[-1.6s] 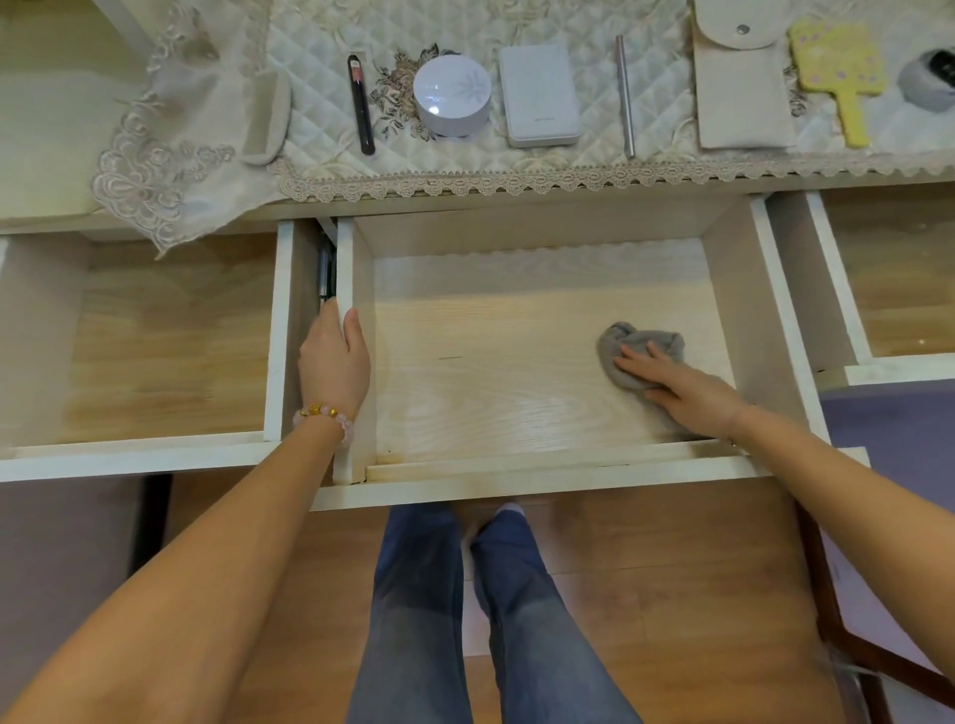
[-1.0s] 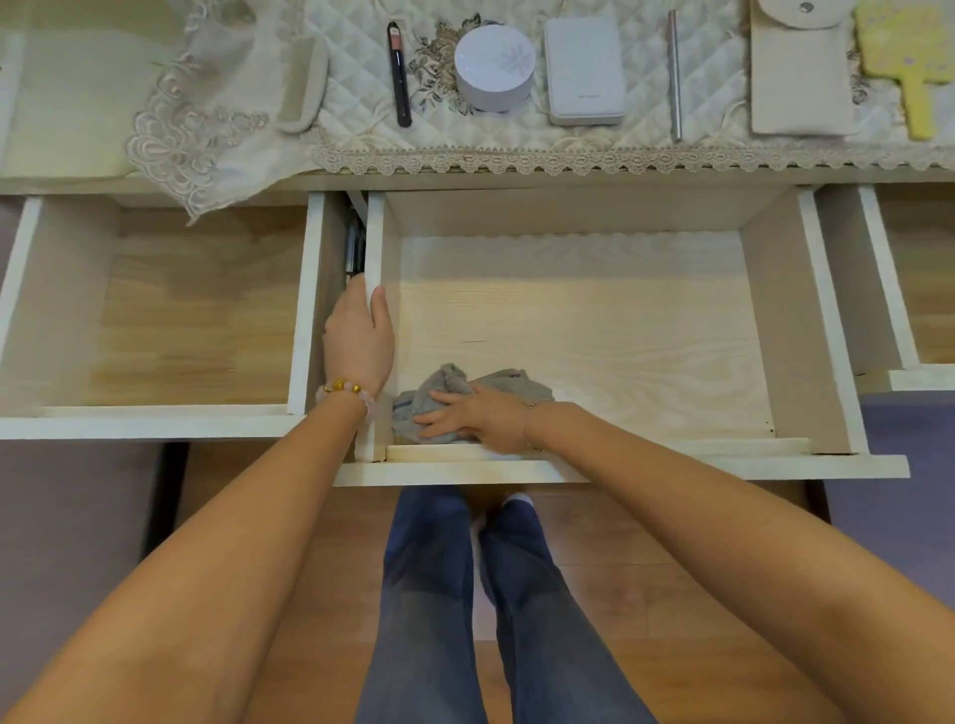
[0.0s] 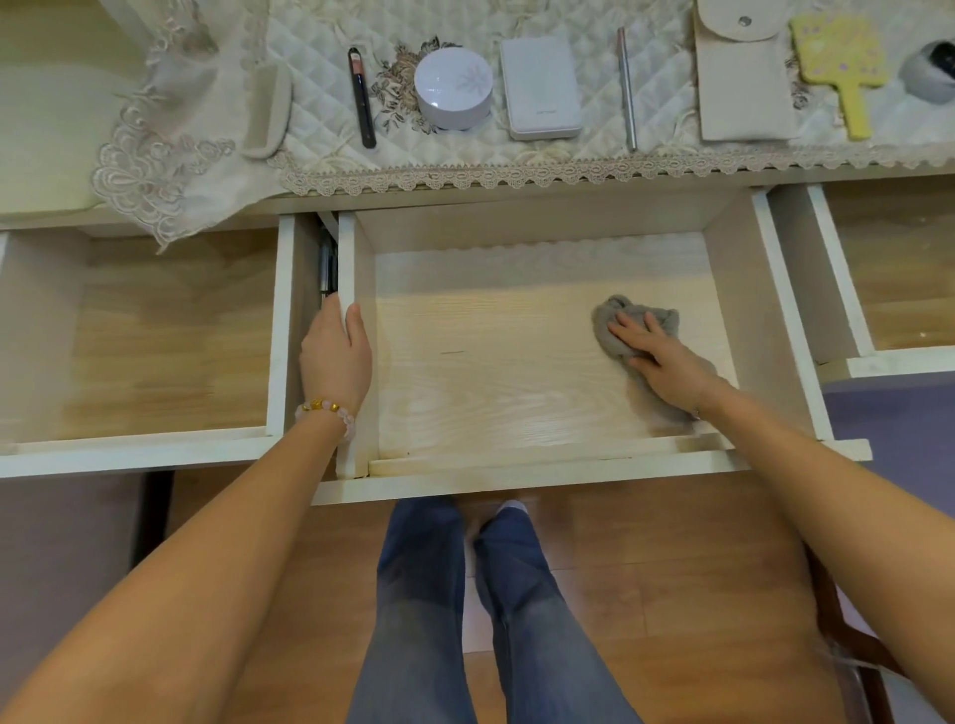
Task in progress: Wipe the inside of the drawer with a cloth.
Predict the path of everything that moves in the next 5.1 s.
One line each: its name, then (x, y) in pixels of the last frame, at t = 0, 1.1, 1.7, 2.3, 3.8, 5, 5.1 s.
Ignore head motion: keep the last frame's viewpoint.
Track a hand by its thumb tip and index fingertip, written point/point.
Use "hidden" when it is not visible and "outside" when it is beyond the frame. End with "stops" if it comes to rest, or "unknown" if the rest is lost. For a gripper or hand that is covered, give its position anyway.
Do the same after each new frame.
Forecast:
gray cloth: (630, 325) (504, 335) (605, 371) (952, 447) outside outside outside
small white drawer with brown wooden bottom: (892, 272) (892, 272) (892, 272) (892, 272) (837, 306) (839, 324) (841, 323)
left hand: (350, 305)/(352, 322) (351, 301)/(347, 297) (414, 336)/(402, 297) (743, 398)/(707, 348) (848, 233)/(807, 230) (840, 288)/(809, 281) (843, 281)/(810, 273)
right hand: (632, 358)/(611, 320) (509, 315)/(498, 290) (627, 335)/(626, 304) outside outside outside outside

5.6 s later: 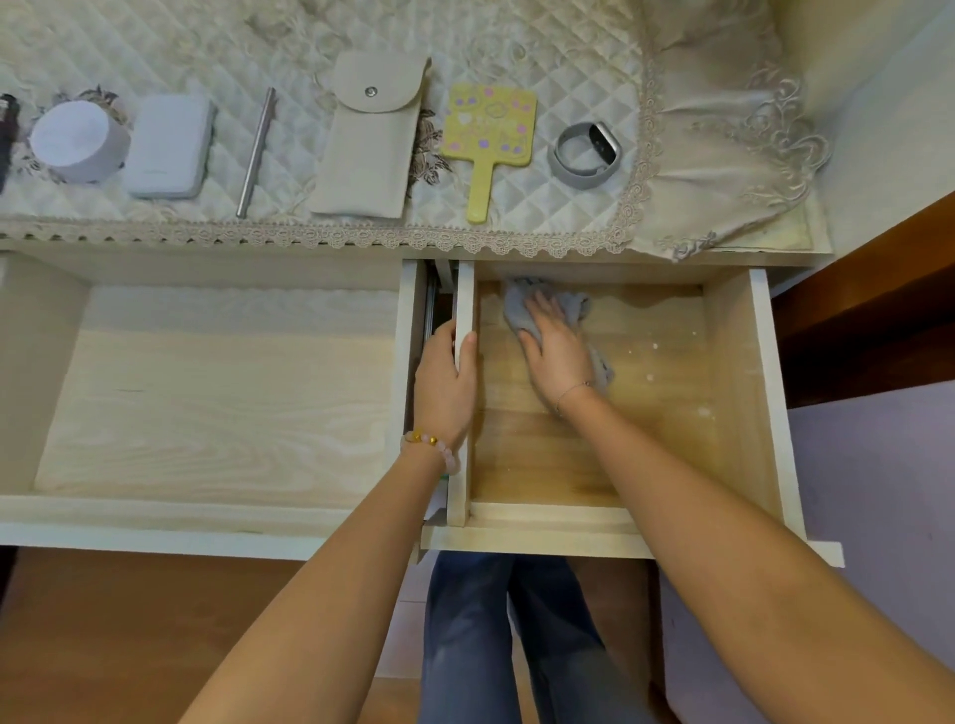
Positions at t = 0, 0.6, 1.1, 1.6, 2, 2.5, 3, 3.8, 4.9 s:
gray cloth: (549, 313) (529, 304) (666, 316) (641, 330) (522, 344) (668, 378) (568, 401) (617, 441) (532, 415)
right hand: (524, 327)/(528, 293) (509, 326)/(496, 294) (664, 333)/(668, 296) (629, 347)/(627, 314) (495, 375)/(485, 340) (657, 390)/(649, 353) (565, 434)/(541, 393) (636, 470)/(586, 448) (541, 436)/(516, 401)

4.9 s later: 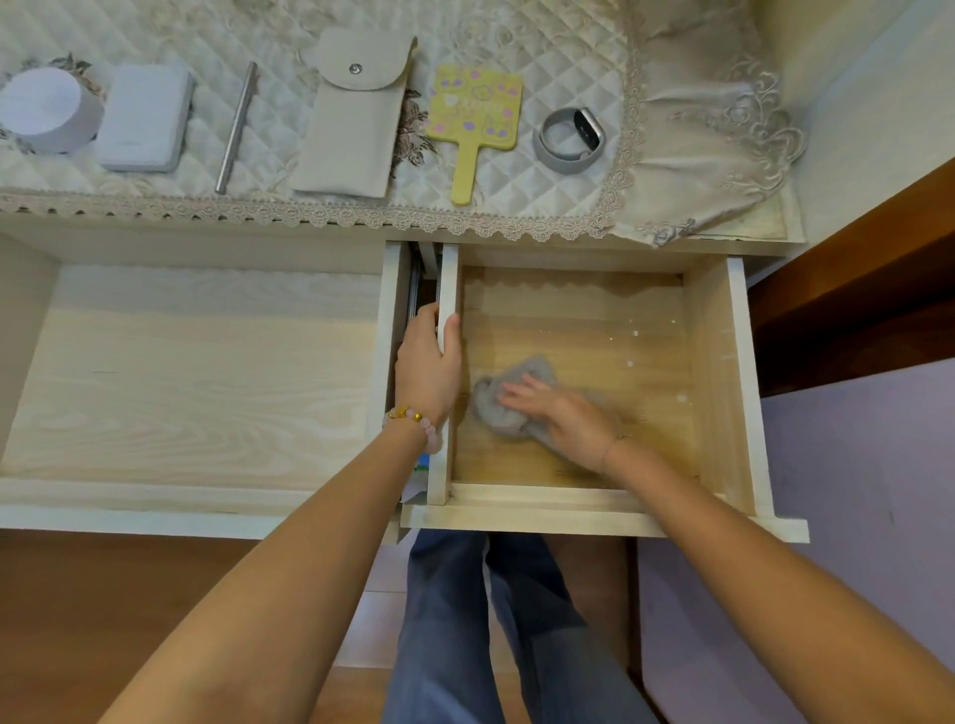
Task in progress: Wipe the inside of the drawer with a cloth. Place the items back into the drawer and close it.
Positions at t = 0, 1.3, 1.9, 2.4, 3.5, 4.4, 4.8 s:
gray cloth: (515, 400) (590, 371) (570, 366) (509, 374) outside hidden hidden
left hand: (452, 313)/(445, 306) (454, 317)/(450, 320) (417, 353)/(400, 300) (354, 444)/(304, 393) unknown
right hand: (523, 421)/(498, 387) (589, 353)/(589, 327) (571, 333)/(569, 301) (503, 352)/(485, 316) unknown

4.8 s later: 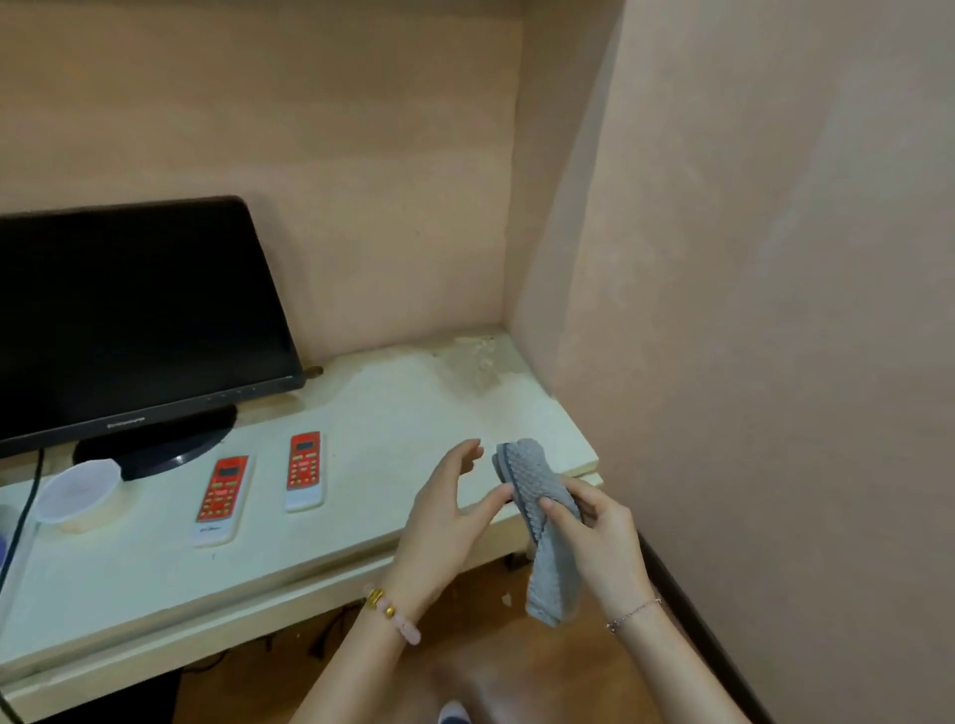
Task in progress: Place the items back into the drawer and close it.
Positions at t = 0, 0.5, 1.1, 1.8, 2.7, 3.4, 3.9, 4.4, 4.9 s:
gray cloth: (543, 528) (480, 391) (434, 378) (439, 450) (438, 427) (438, 427) (438, 427) (438, 427) hidden
left hand: (514, 482)/(486, 437) (471, 378)/(462, 366) (418, 363)/(416, 344) (393, 437)/(387, 435) (366, 413)/(356, 397) (407, 308)/(382, 301) (540, 301)/(524, 289) (671, 429)/(682, 400) outside
right hand: (540, 499)/(536, 482) (480, 400)/(475, 375) (435, 352)/(416, 371) (452, 414)/(451, 422) (457, 390)/(457, 372) (495, 296)/(495, 263) (637, 311)/(652, 281) (785, 535)/(848, 515) outside

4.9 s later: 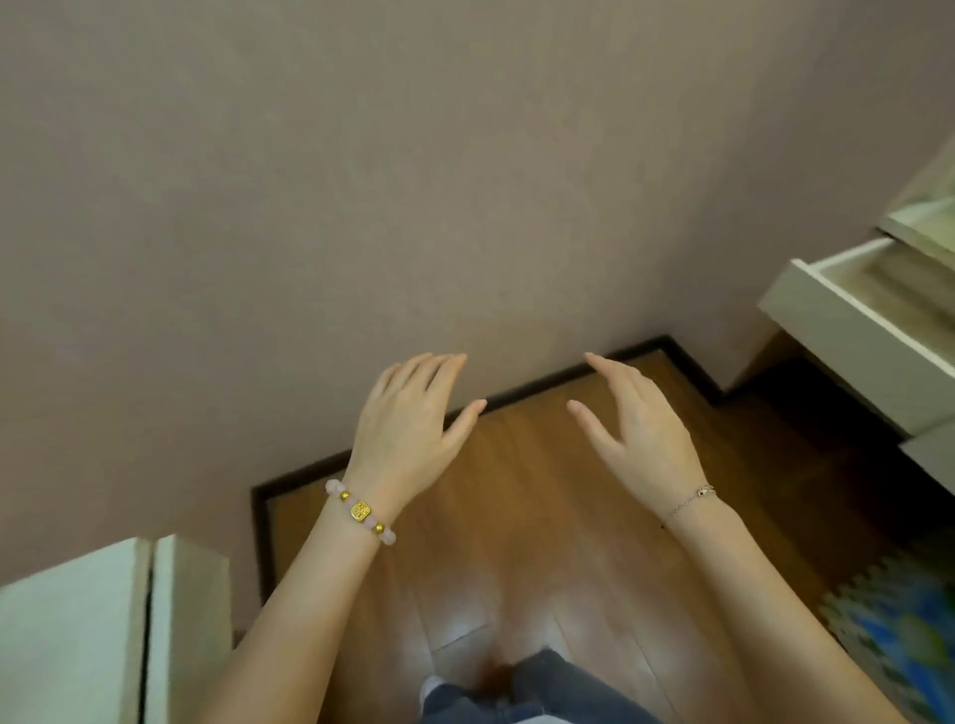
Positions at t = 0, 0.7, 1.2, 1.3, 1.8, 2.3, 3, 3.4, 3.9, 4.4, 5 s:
left hand: (475, 398)/(456, 358) (790, 373)/(781, 343) (934, 315)/(937, 296) outside outside outside outside outside outside outside outside
right hand: (570, 399)/(585, 350) (885, 414)/(917, 389) outside outside outside outside outside outside outside outside outside

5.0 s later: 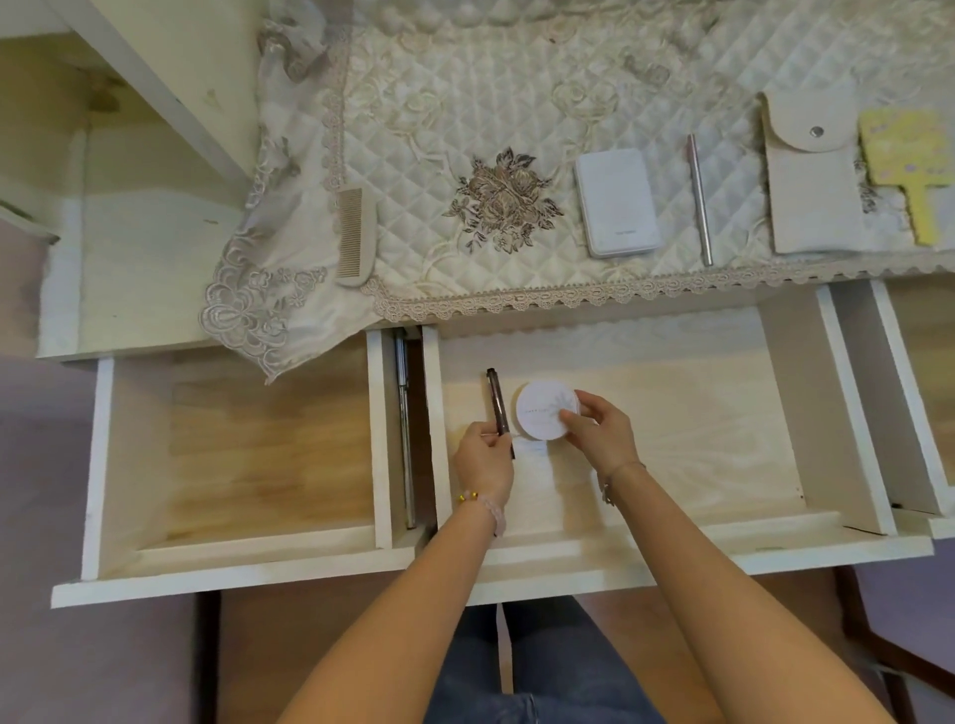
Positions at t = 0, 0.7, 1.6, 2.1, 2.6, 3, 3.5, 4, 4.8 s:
thin silver stick: (700, 199) (700, 199) (700, 199) (700, 199) (700, 199) (700, 199) (700, 199) (705, 194) (681, 369)
beige snap pouch: (813, 170) (813, 170) (813, 170) (813, 170) (813, 170) (813, 170) (813, 170) (811, 174) (797, 336)
left hand: (503, 433)/(498, 428) (500, 438)/(496, 434) (495, 396)/(478, 354) (517, 415)/(496, 357) (604, 391)/(575, 337) (722, 349)/(690, 301) (730, 246)/(695, 221) (700, 253)/(691, 239) (669, 430)/(675, 419)
right hand: (564, 418)/(568, 396) (566, 408)/(575, 401) (621, 395)/(644, 349) (650, 426)/(684, 371) (731, 379)/(754, 322) (824, 315)/(835, 258) (831, 237)/(859, 208) (809, 231)/(841, 216) (816, 400)/(833, 386)

